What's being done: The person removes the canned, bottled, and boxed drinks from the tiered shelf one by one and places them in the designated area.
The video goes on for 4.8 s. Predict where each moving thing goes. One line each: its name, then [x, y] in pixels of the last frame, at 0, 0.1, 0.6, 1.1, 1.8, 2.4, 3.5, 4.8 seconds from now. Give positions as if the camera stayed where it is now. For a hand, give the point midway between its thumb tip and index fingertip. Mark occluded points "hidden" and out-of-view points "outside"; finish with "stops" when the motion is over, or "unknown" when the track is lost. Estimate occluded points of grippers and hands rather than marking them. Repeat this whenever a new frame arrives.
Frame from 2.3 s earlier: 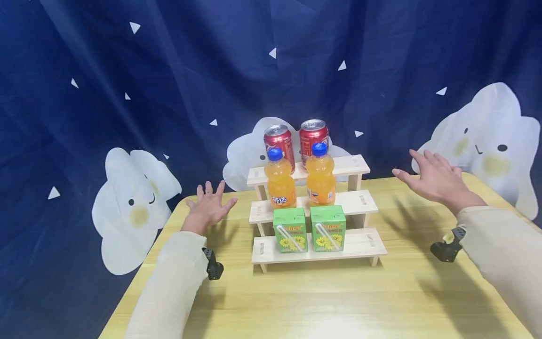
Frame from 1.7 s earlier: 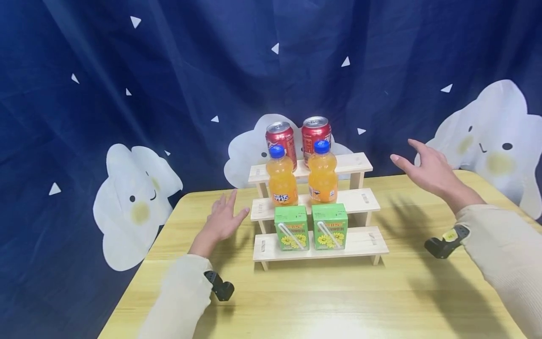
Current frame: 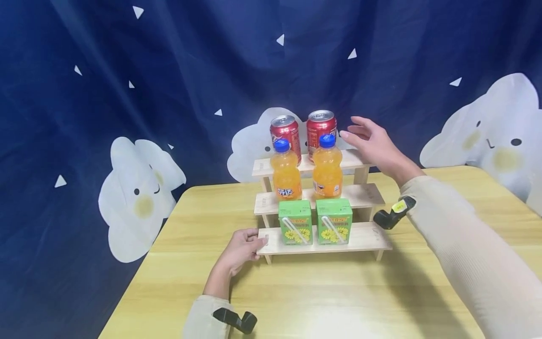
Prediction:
red soda can: [322, 133] [322, 133] [322, 133] [321, 133] [341, 132] [363, 130] [407, 156] [404, 191]
right hand: [347, 124] [341, 122] [322, 121] [320, 125] [338, 120] [363, 116] [405, 147] [404, 182]

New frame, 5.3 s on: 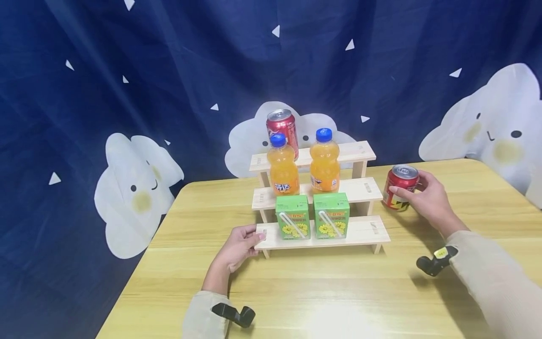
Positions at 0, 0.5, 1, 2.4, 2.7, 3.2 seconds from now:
red soda can: [401, 187] [400, 188] [385, 193] stops
right hand: [405, 178] [406, 176] [410, 163] [348, 107] [331, 102] unknown

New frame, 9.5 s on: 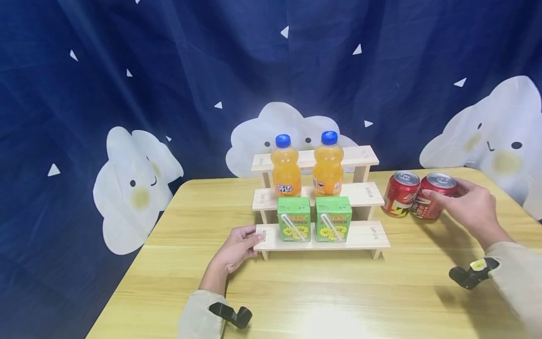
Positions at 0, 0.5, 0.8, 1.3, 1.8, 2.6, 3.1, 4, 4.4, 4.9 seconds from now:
right hand: [436, 189] [436, 189] [436, 188] [447, 178] [439, 151] [364, 158] [329, 158] [324, 161] [324, 160] [330, 161]

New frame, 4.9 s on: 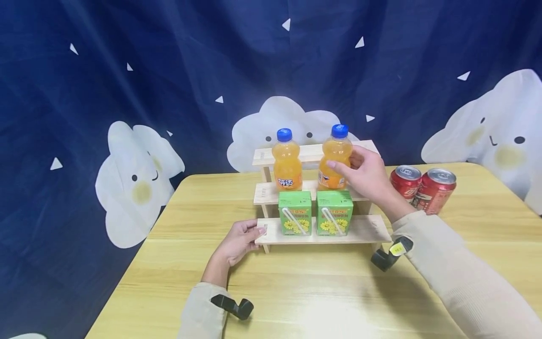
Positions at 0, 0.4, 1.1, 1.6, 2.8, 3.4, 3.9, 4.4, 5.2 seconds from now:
orange soda bottle with blue cap: [335, 158] [351, 160] [384, 161] [399, 161] [415, 175] [415, 192] [411, 197] [408, 201] [407, 202]
right hand: [331, 155] [348, 156] [386, 154] [401, 155] [417, 171] [418, 188] [414, 195] stops

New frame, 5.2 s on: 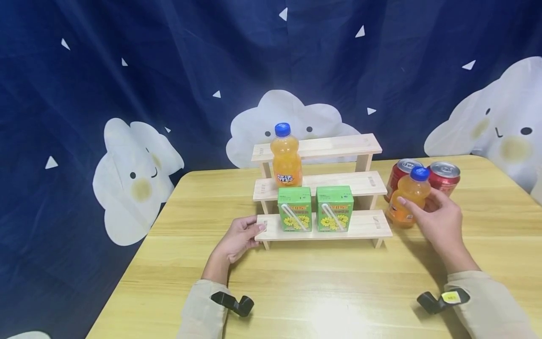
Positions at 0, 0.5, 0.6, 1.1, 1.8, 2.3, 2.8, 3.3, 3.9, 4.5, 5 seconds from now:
right hand: [414, 193] [417, 191] [419, 189] [424, 179] [409, 145] [373, 137] [335, 133] [299, 138] [280, 143] stops

